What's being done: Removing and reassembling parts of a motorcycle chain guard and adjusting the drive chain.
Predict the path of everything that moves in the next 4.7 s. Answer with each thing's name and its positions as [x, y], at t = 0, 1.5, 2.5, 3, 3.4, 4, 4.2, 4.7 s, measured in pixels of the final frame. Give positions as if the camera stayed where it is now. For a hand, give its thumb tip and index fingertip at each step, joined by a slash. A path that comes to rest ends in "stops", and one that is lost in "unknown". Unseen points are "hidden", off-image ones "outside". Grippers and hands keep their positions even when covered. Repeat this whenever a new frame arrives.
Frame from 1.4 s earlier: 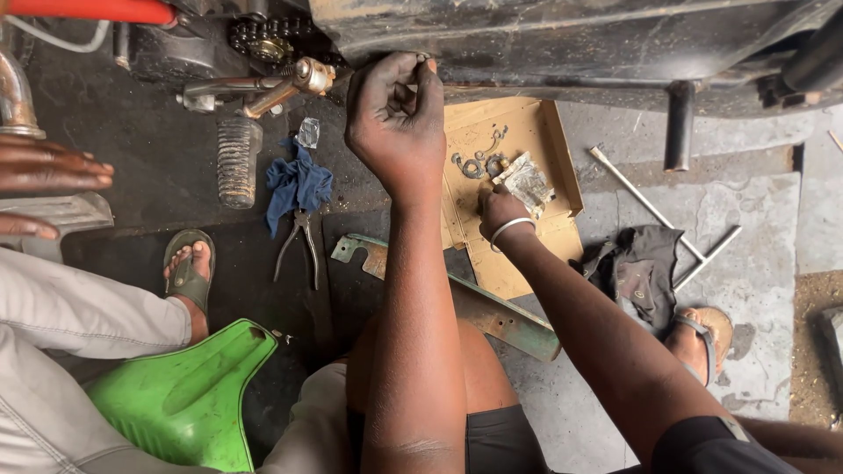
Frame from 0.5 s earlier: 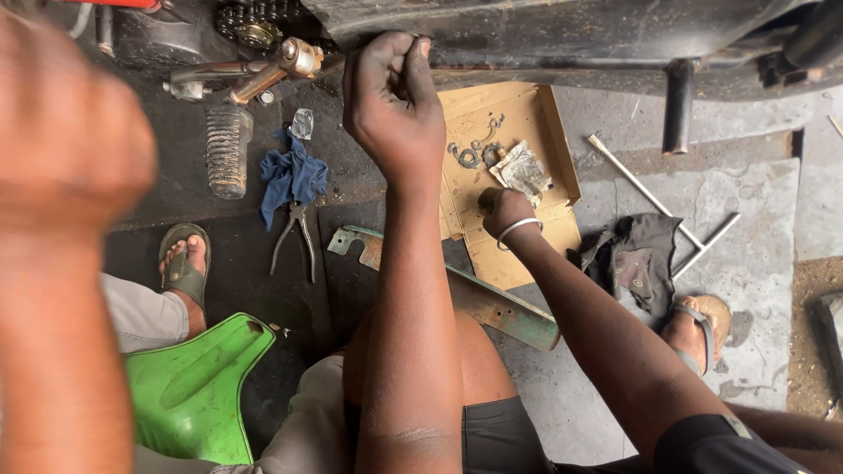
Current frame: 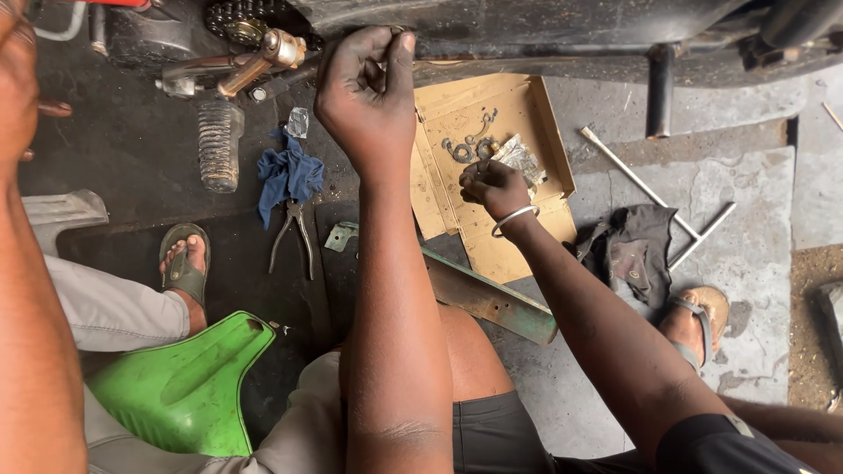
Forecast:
left hand: [404, 36]/[389, 37] [384, 66]/[384, 60] [385, 66]/[389, 65] [383, 68]/[389, 63] [355, 81]/[342, 57] [310, 184]/[244, 177] [322, 205]/[241, 196] [341, 215]/[285, 183]
right hand: [466, 181]/[466, 178] [399, 68]/[407, 78] [411, 71]/[403, 67] [398, 63]/[399, 76] [407, 68]/[392, 67] [416, 68]/[405, 75] [406, 72]/[395, 79] [404, 60]/[389, 63]

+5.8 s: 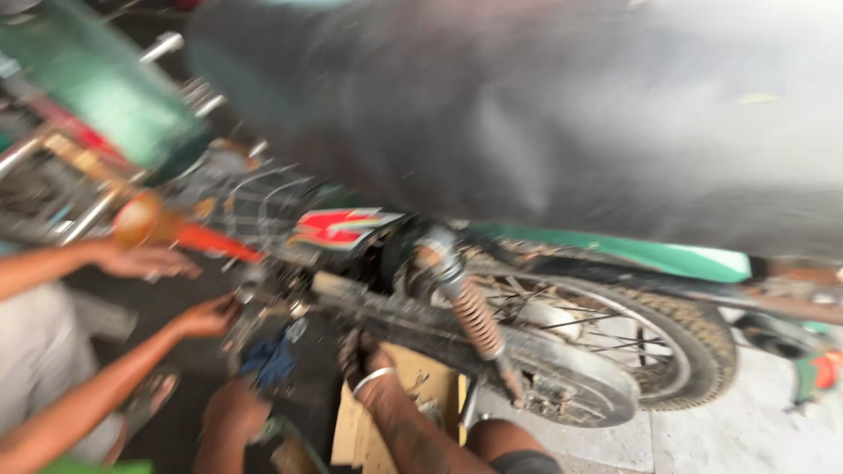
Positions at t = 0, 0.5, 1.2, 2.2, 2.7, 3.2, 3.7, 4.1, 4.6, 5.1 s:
right hand: [364, 331]/[357, 332] [360, 339]/[354, 339] [378, 341]/[370, 339] [374, 339]/[365, 336] [380, 338]/[372, 336] [380, 338]/[373, 336] [384, 332]/[373, 334] [386, 332]/[379, 330] [385, 327]/[381, 326] [374, 321]/[368, 318]

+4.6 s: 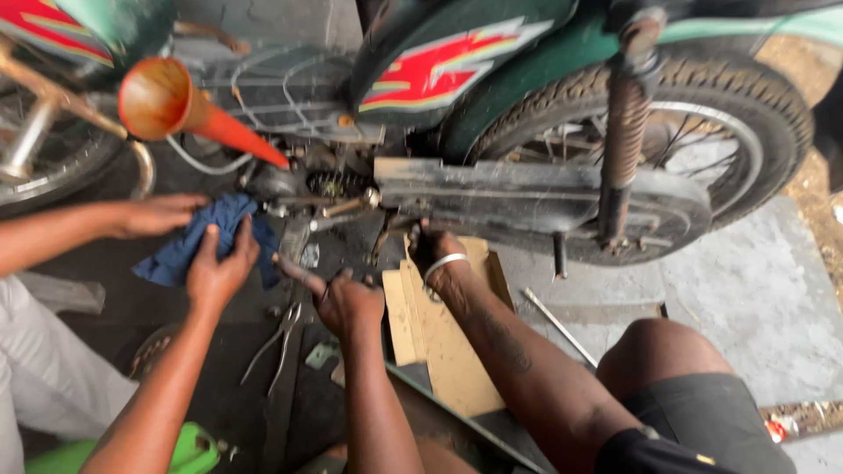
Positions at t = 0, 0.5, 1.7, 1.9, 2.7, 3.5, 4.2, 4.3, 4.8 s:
T-handle socket wrench: [565, 332] [565, 332] [565, 332] [565, 332] [565, 332] [519, 304] [397, 358] [381, 361] [151, 316]
left hand: [207, 231]/[239, 223] [188, 255]/[184, 262] [285, 293]/[289, 300] [221, 250]/[225, 246] [210, 224]/[212, 225] [296, 344]/[303, 341] [418, 349]/[417, 342] [427, 354]/[424, 357] [379, 323]/[381, 321]
right hand: [425, 222]/[422, 222] [415, 218]/[409, 216] [418, 207]/[408, 207] [415, 207]/[405, 205] [401, 207]/[395, 208] [390, 208]/[377, 210] [394, 215]/[386, 214] [394, 214]/[386, 214] [400, 208]/[393, 207]

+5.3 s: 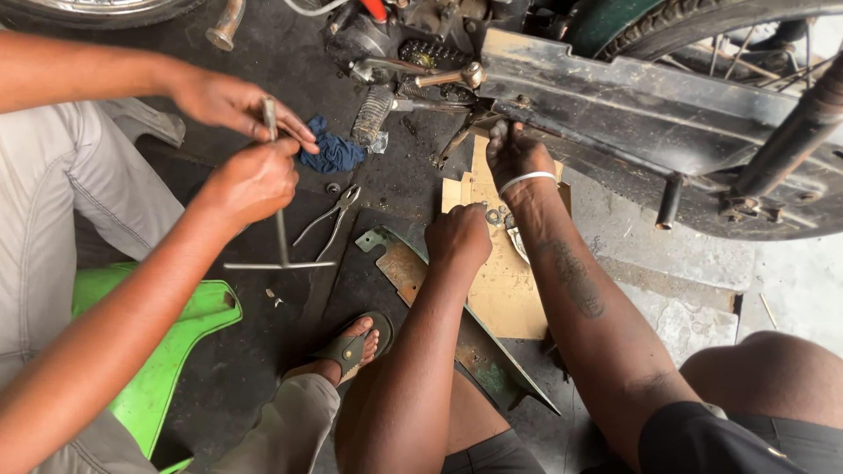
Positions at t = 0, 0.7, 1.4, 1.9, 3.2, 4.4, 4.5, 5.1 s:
right hand: [521, 129]/[508, 121] [528, 125]/[513, 119] [524, 128]/[515, 121] [522, 125]/[514, 118] [528, 130]/[519, 124] [532, 128]/[518, 121] [532, 128]/[519, 121] [535, 126]/[526, 117]

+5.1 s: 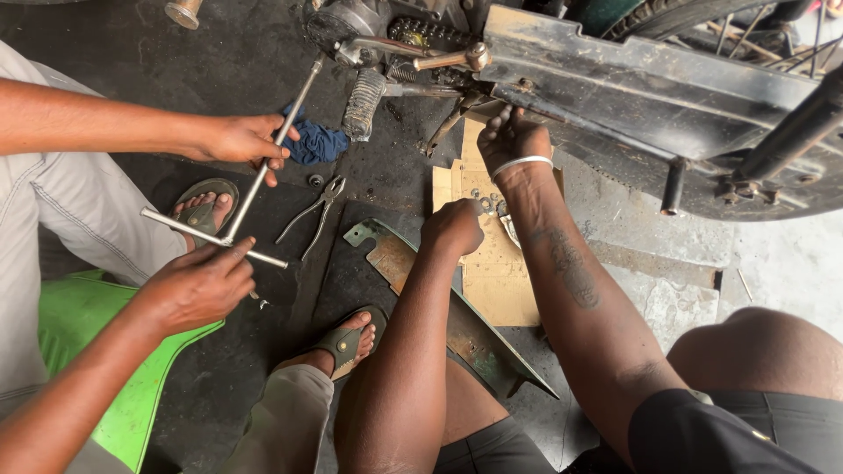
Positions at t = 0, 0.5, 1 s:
left hand: [467, 228]/[474, 209] [480, 146]/[472, 109] [521, 116]/[518, 112]
right hand: [518, 115]/[510, 106] [528, 117]/[523, 115] [537, 116]/[536, 125]

